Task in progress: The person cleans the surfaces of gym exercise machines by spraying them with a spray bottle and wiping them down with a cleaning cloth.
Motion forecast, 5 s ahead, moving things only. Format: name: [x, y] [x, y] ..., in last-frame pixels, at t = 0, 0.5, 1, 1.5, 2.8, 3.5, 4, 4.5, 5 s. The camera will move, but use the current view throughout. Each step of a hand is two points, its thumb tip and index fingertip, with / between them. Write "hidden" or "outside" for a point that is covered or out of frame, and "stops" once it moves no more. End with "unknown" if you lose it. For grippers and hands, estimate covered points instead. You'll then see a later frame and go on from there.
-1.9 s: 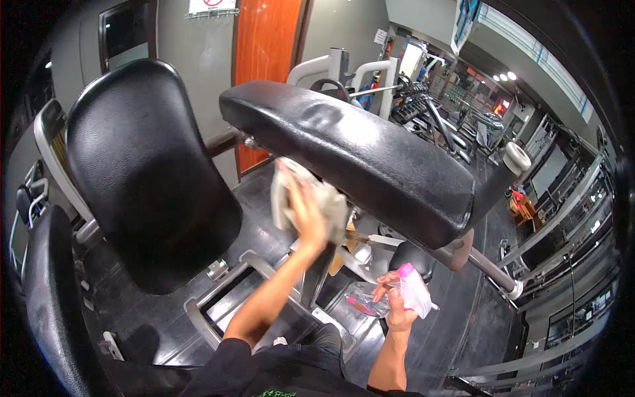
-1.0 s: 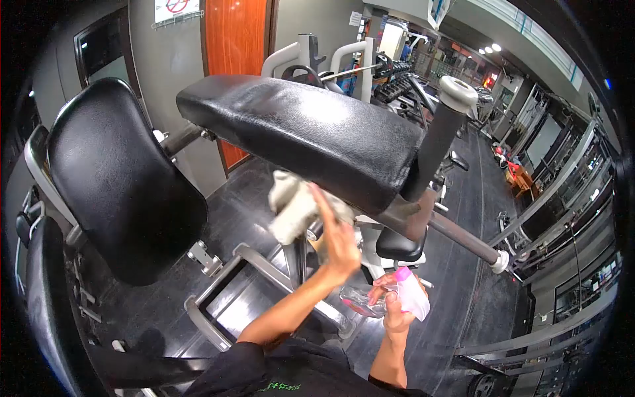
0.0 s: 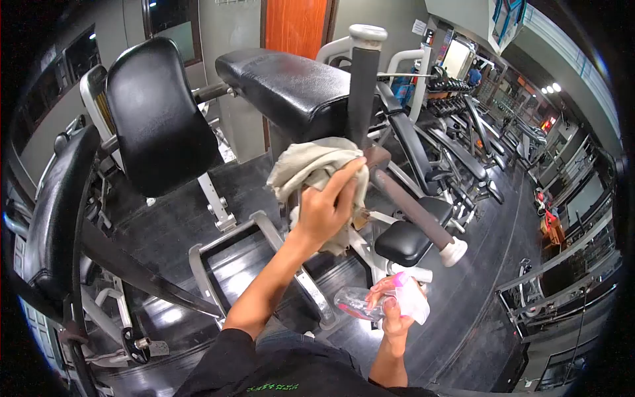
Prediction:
off-white cleaning cloth: [316, 177] [329, 258] [275, 279] [237, 223] [282, 141] [275, 136] [233, 118] [265, 130] [273, 134]
clear spray bottle with pink nozzle: [384, 302] [357, 295] [337, 284] [289, 233] [264, 196] [270, 198] [261, 194] [253, 189] [276, 212]
left hand: [354, 178]/[362, 159] [321, 238]/[322, 220] [249, 284]/[247, 263] [223, 230]/[227, 221] [282, 157]/[280, 139] [277, 151]/[268, 129] [232, 115]/[228, 112] [269, 137]/[264, 123] [276, 138]/[271, 125]
right hand: [387, 296]/[382, 282] [335, 299]/[337, 283] [323, 287]/[317, 266] [274, 239]/[269, 215] [254, 191]/[260, 177] [264, 192]/[268, 180] [254, 191]/[257, 176] [250, 188]/[252, 173] [275, 208]/[279, 192]

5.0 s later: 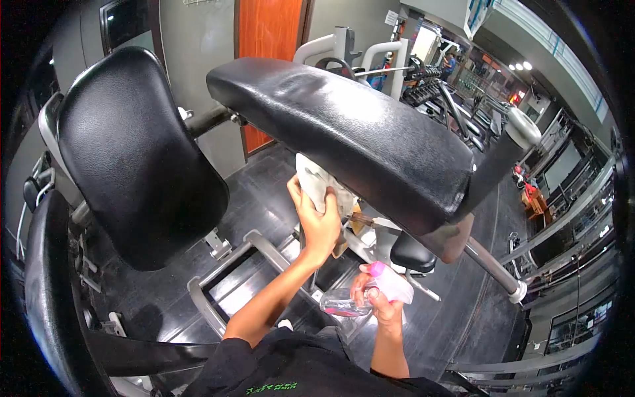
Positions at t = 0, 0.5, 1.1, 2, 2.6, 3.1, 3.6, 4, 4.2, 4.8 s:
off-white cleaning cloth: [321, 186] [396, 248] [487, 251] [474, 258] [459, 333] [423, 337] [381, 321] [317, 274] [315, 258] [409, 178]
clear spray bottle with pink nozzle: [369, 295] [426, 323] [463, 349] [461, 357] [467, 356] [420, 366] [372, 368] [306, 332] [299, 312] [261, 268]
left hand: [328, 191]/[316, 172] [401, 260]/[395, 244] [474, 271]/[504, 247] [454, 273]/[477, 247] [441, 369]/[461, 329] [429, 356]/[412, 335] [392, 363]/[366, 336] [329, 329]/[296, 292] [321, 314]/[302, 276] [284, 275]/[276, 231]
right hand: [370, 292]/[361, 267] [429, 321]/[418, 300] [464, 347]/[456, 330] [466, 356]/[455, 334] [462, 356]/[458, 336] [410, 386]/[421, 348] [383, 351]/[389, 305] [315, 299]/[315, 265] [305, 283]/[308, 251] [406, 201]/[435, 145]

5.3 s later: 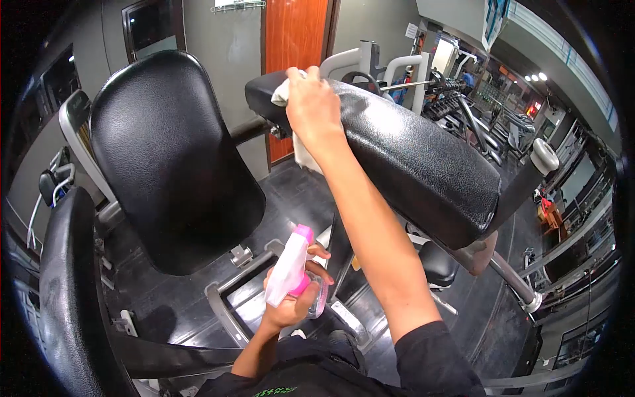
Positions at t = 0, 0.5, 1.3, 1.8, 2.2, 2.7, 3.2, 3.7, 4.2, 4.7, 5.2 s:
off-white cleaning cloth: [301, 114] [359, 193] [301, 112] [329, 175] [329, 98] [317, 122] [305, 129] [312, 162] [441, 165] [435, 179] [440, 176]
clear spray bottle with pink nozzle: [296, 279] [290, 280] [279, 278] [271, 271] [299, 271] [280, 274] [280, 267] [282, 280] [304, 282] [304, 283] [307, 286]
left hand: [314, 283]/[313, 245] [309, 285]/[305, 245] [297, 286]/[295, 250] [289, 281]/[280, 239] [314, 277]/[310, 241] [299, 280]/[285, 242] [300, 273]/[285, 235] [302, 287]/[287, 243] [323, 290]/[313, 249] [319, 293]/[314, 252] [324, 295]/[316, 255]
right hand: [301, 91]/[299, 76] [378, 192]/[372, 163] [299, 92]/[296, 74] [342, 169]/[317, 139] [334, 93]/[340, 70] [321, 113]/[324, 101] [320, 137]/[312, 113] [323, 183]/[317, 161] [455, 162]/[452, 123] [437, 195]/[440, 138] [458, 188]/[438, 154]

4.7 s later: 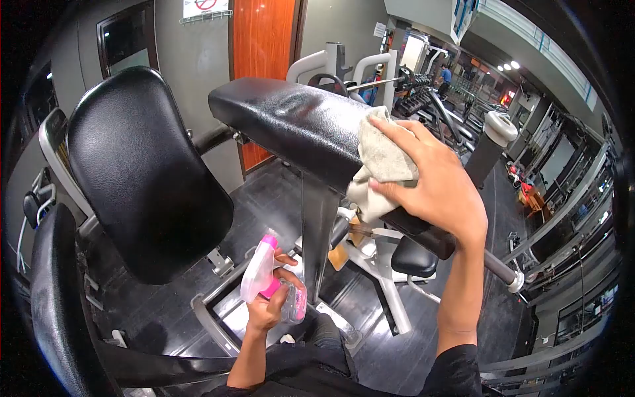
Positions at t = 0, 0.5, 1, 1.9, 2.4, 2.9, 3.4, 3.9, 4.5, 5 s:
off-white cleaning cloth: [382, 164] [383, 159] [347, 183] [397, 306] [415, 314] [432, 299] [440, 296] [422, 272] [379, 212] [374, 120]
clear spray bottle with pink nozzle: [270, 280] [273, 283] [284, 291] [383, 348] [415, 344] [408, 320] [455, 305] [462, 303] [461, 256] [467, 219]
left hand: [286, 289]/[277, 249] [290, 291]/[279, 251] [302, 295]/[295, 265] [395, 346]/[388, 331] [423, 335]/[415, 321] [419, 314]/[405, 304] [460, 299]/[452, 292] [467, 299]/[462, 292] [454, 247]/[455, 239] [461, 205]/[456, 210]
right hand: [387, 180]/[383, 122] [407, 170]/[378, 137] [367, 202]/[343, 173] [410, 297]/[395, 294] [424, 314]/[409, 293] [447, 298]/[430, 284] [445, 290]/[430, 295] [424, 262]/[415, 271] [386, 195]/[370, 201] [381, 129]/[369, 118]

